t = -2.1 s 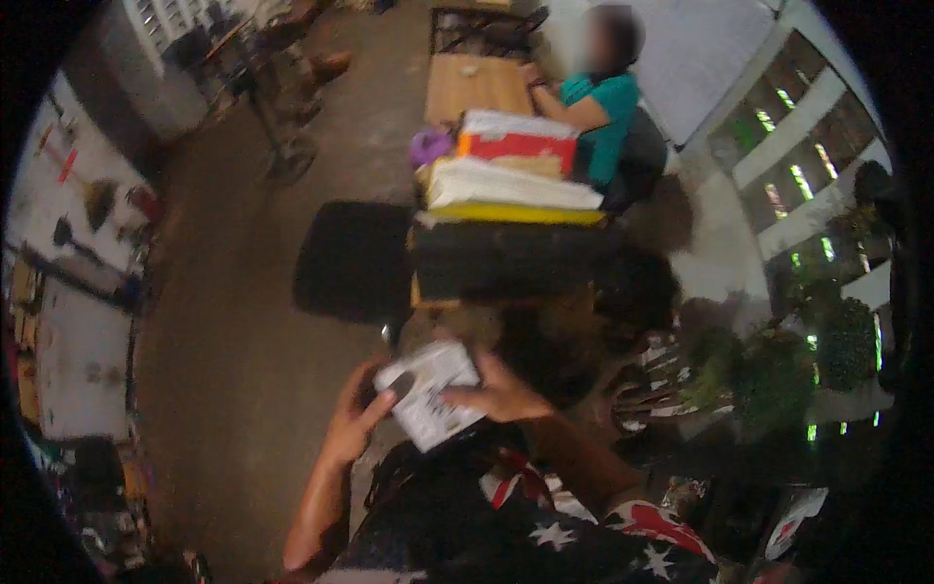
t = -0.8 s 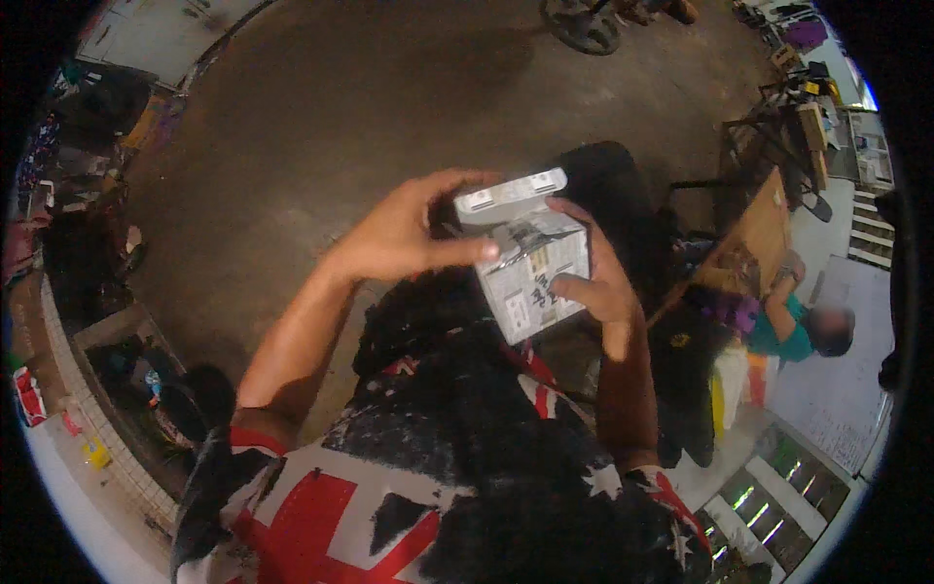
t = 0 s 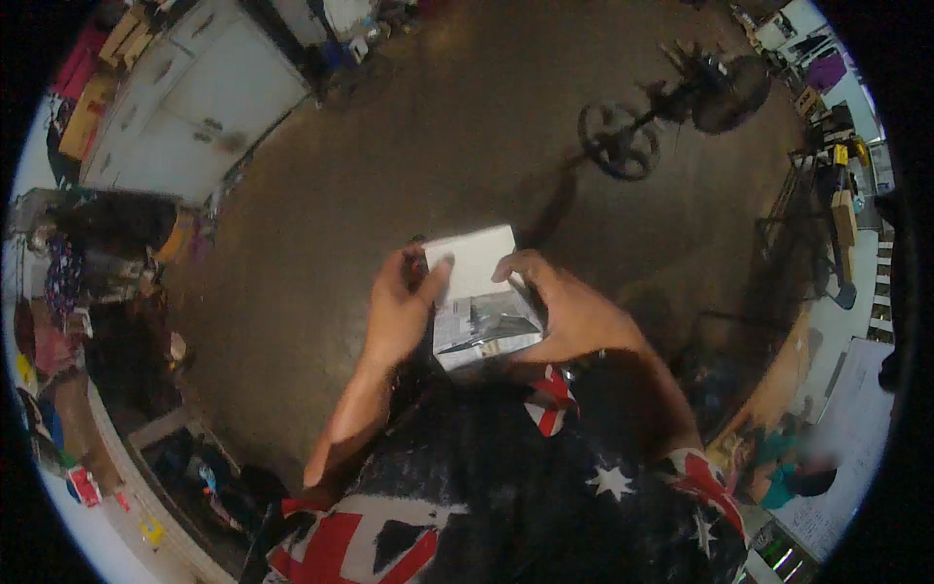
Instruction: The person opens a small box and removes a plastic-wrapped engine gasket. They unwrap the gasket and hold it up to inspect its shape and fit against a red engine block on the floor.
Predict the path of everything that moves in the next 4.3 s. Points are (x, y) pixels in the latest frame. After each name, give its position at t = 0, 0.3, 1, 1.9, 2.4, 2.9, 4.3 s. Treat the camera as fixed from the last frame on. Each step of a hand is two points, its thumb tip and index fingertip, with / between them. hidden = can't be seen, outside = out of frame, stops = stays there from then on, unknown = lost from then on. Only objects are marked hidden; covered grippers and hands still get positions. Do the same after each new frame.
small white cardboard box: (483, 310) (455, 180) outside outside outside outside outside
left hand: (448, 264)/(430, 247) (456, 194)/(438, 151) outside outside outside outside outside
right hand: (511, 356)/(504, 275) (478, 217)/(494, 174) (544, 23)/outside outside outside outside outside

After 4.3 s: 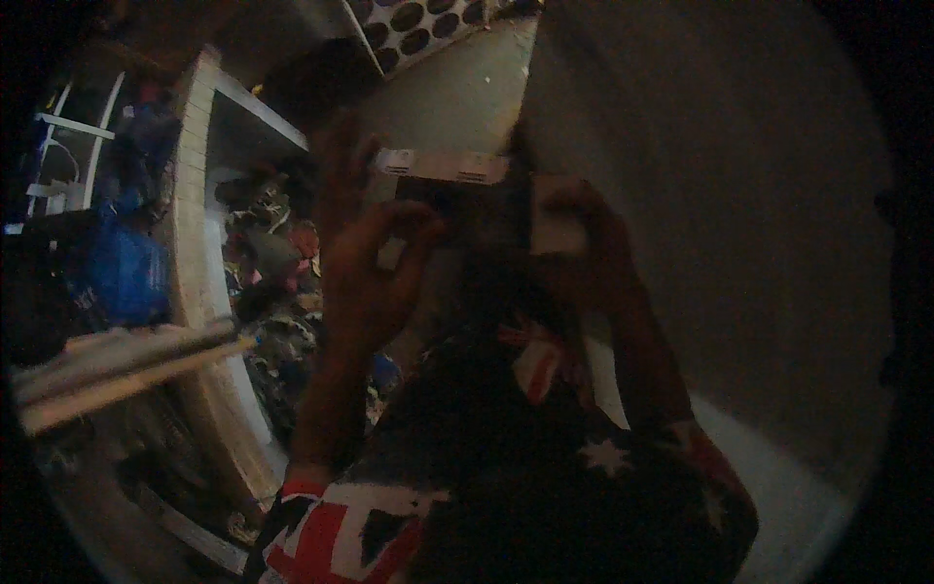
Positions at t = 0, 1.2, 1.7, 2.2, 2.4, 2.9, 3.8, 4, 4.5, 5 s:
small white cardboard box: (464, 207) outside outside outside outside outside outside outside outside outside
left hand: (431, 224)/(421, 206) outside outside outside outside outside outside outside outside outside
right hand: (523, 265)/(541, 204) outside outside outside outside outside outside outside outside outside

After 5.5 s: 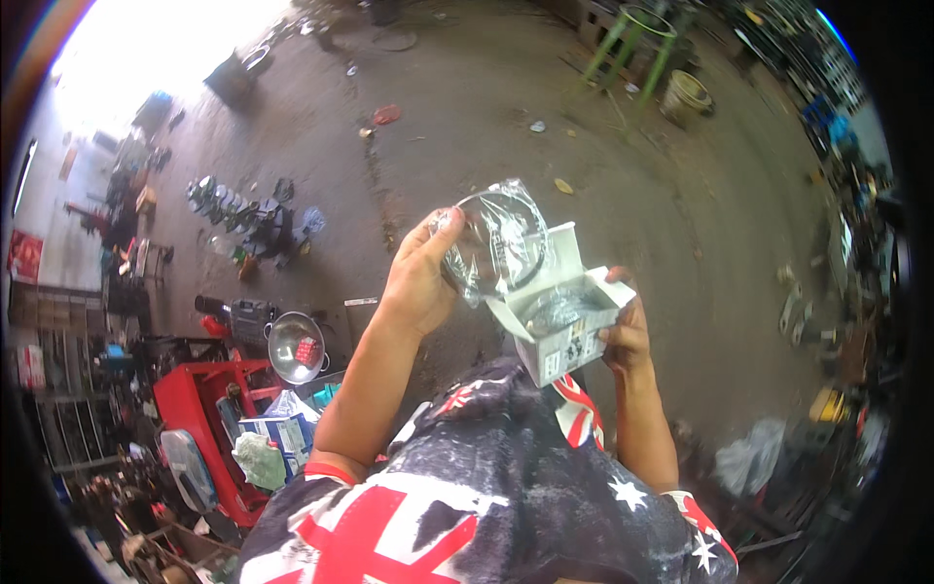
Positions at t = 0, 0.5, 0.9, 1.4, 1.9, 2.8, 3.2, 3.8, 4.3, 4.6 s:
small white cardboard box: (562, 321) (387, 104) (327, 66) (236, 60) (173, 92) (121, 138) (105, 158) (89, 182) (84, 195) (83, 195)
plastic-wrapped metal ring (gasket): (493, 242) (267, 119) (239, 87) (202, 120) (156, 133) (118, 170) (101, 170) (89, 184) (81, 201) (79, 201)
left hand: (439, 211)/(466, 216) (245, 133)/(249, 122) (212, 103)/(228, 91) (184, 128)/(193, 127) (156, 129)/(155, 133) (117, 169)/(116, 174) (102, 164)/(101, 166) (88, 186)/(87, 189) (82, 197)/(82, 198) (79, 198)/(81, 198)
right hand: (601, 338)/(606, 276) (414, 89)/(403, 68) (343, 50)/(344, 42) (244, 47)/(241, 45) (178, 82)/(176, 80) (122, 130)/(121, 129) (108, 151)/(107, 150) (87, 180)/(88, 183) (85, 192)/(86, 193) (84, 192)/(86, 194)

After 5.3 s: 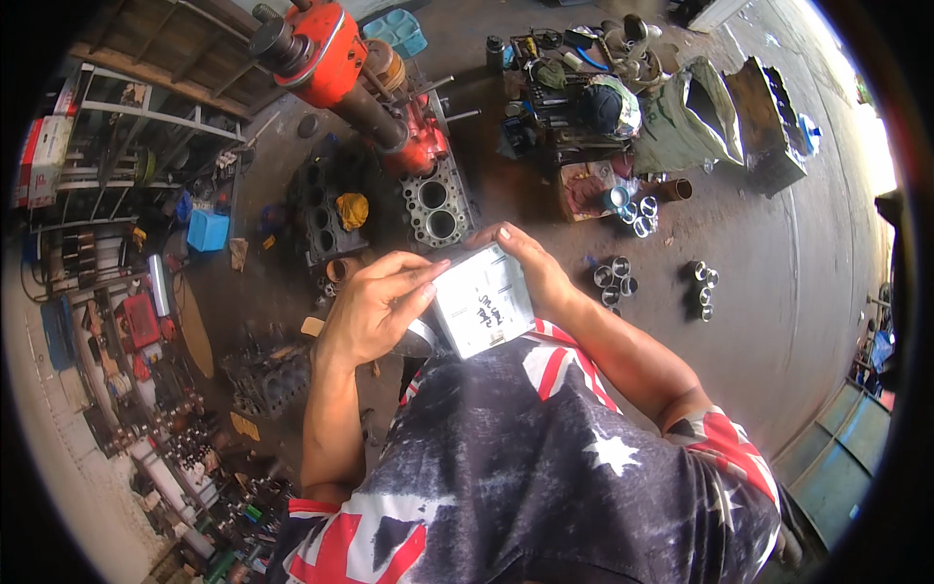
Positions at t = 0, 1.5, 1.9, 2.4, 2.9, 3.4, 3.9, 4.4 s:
small white cardboard box: (483, 301) (474, 248) (507, 242) (578, 196) (595, 192) (597, 188) stops
plastic-wrapped metal ring (gasket): (419, 337) (330, 322) (340, 371) (405, 297) (447, 259) (428, 251) (428, 236) (431, 229)
smartphone: hidden (526, 140) (526, 140) (526, 140) (526, 140) (526, 140) (526, 140) (511, 127)
left hand: (429, 288)/(442, 264) (368, 323)/(372, 300) (379, 369)/(372, 370) (430, 294)/(422, 293) (449, 256)/(446, 246) (420, 228)/(419, 222) (426, 216)/(422, 211) (432, 211)/(428, 205)
right hand: (496, 230)/(470, 245) (493, 247)/(502, 229) (516, 247)/(531, 236) (577, 202)/(591, 195) (573, 205)/(585, 200) (514, 136)/(532, 125) (515, 130)/(537, 119) (514, 136)/(523, 116)

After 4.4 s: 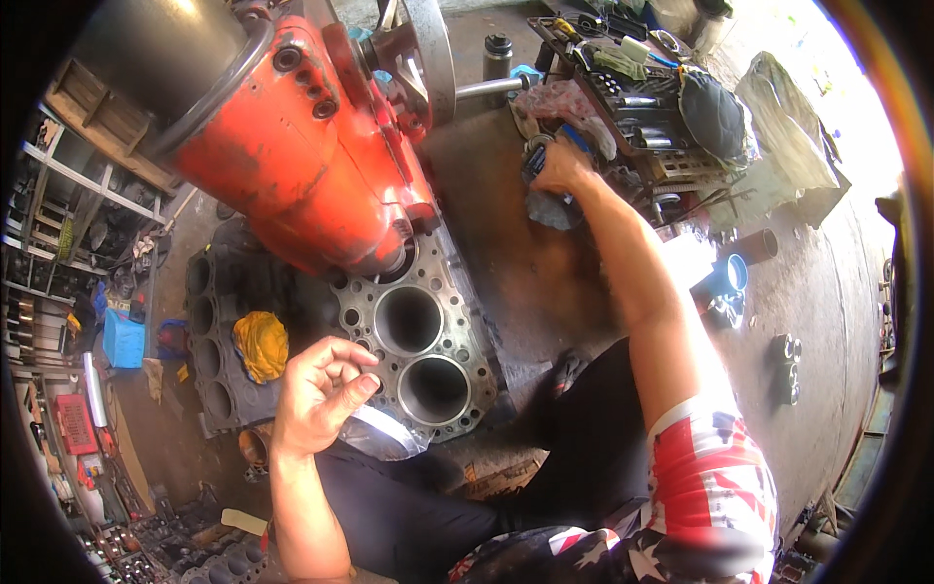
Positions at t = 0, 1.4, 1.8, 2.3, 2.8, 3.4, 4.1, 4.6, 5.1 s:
plastic-wrapped metal ring (gasket): (382, 431) (428, 476) (436, 480) (441, 479) (442, 478) (444, 479) (438, 485) (435, 482) (437, 471)
smartphone: (537, 165) (571, 193) (572, 195) (572, 196) (572, 196) (569, 196) (564, 191) (558, 188) (556, 188)
left hand: (378, 380)/(370, 361) (427, 440)/(414, 409) (436, 446)/(422, 415) (440, 445)/(427, 415) (440, 445)/(430, 415) (443, 447)/(433, 417) (447, 463)/(437, 429) (444, 462)/(431, 429) (443, 451)/(430, 419)
right hand: (539, 188)/(547, 152) (580, 224)/(582, 183) (585, 237)/(584, 189) (586, 240)/(579, 191) (587, 241)/(575, 193) (580, 216)/(586, 180) (554, 218)/(591, 163) (588, 203)/(575, 152) (583, 207)/(577, 166)

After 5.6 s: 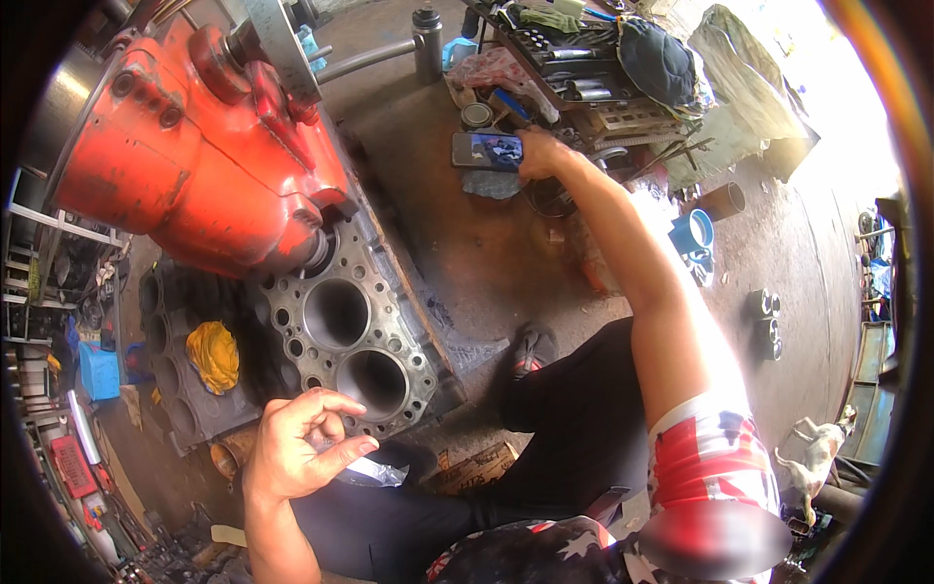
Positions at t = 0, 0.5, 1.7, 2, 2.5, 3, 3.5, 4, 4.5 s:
plastic-wrapped metal ring (gasket): (368, 469) (368, 473) (368, 474) (370, 474) (370, 473) (370, 475) (371, 473) (333, 419) (339, 337)
smartphone: (487, 150) (489, 150) (488, 150) (489, 148) (487, 150) (487, 152) (487, 153) (490, 181) (490, 181)
left hand: (372, 445)/(355, 412) (372, 451)/(354, 417) (374, 452)/(357, 418) (377, 452)/(360, 419) (377, 452)/(359, 417) (378, 454)/(359, 419) (375, 450)/(357, 417) (261, 365)/(279, 375) (278, 358)/(276, 350)
right hand: (521, 181)/(517, 138) (522, 180)/(518, 133) (516, 182)/(519, 137) (510, 182)/(516, 134) (504, 192)/(510, 136) (503, 190)/(505, 118) (491, 180)/(495, 124) (346, 415)/(340, 373) (365, 320)/(359, 296)

